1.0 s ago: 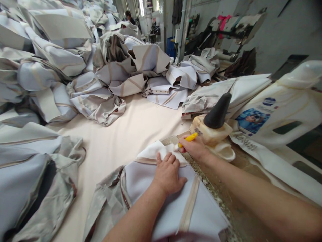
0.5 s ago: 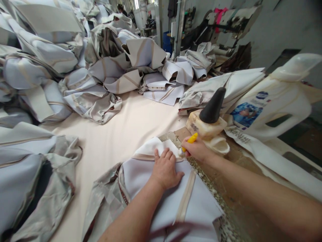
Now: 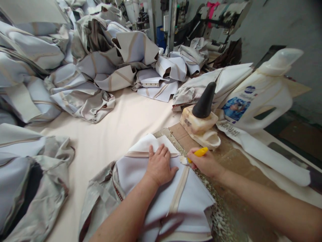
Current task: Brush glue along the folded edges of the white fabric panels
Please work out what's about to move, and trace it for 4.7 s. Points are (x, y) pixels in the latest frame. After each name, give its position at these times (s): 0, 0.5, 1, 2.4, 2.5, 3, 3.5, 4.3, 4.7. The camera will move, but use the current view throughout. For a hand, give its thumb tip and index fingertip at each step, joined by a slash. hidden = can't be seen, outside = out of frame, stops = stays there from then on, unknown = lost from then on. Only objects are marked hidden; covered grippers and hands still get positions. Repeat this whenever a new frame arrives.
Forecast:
yellow-handled glue brush: (196, 154) (197, 158) (204, 164) (235, 209) (231, 196) (206, 171) (194, 145) (189, 145) hidden
white fabric panel with beige seams and grey lining: (150, 192) (150, 193) (147, 192) (143, 195) (144, 195) (146, 193) (147, 191) (146, 191) (155, 197)
left hand: (178, 169)/(172, 153) (174, 171)/(177, 163) (206, 213)/(198, 195) (198, 216)/(196, 192) (198, 216)/(196, 193) (198, 216)/(196, 191) (199, 214)/(196, 191) (167, 190)/(168, 174) (142, 165)/(134, 156)
right hand: (189, 155)/(191, 161) (190, 158)/(192, 165) (195, 163)/(198, 171) (222, 200)/(228, 213) (216, 190)/(221, 202) (195, 166)/(197, 174) (184, 147)/(185, 154) (182, 147)/(186, 153) unknown

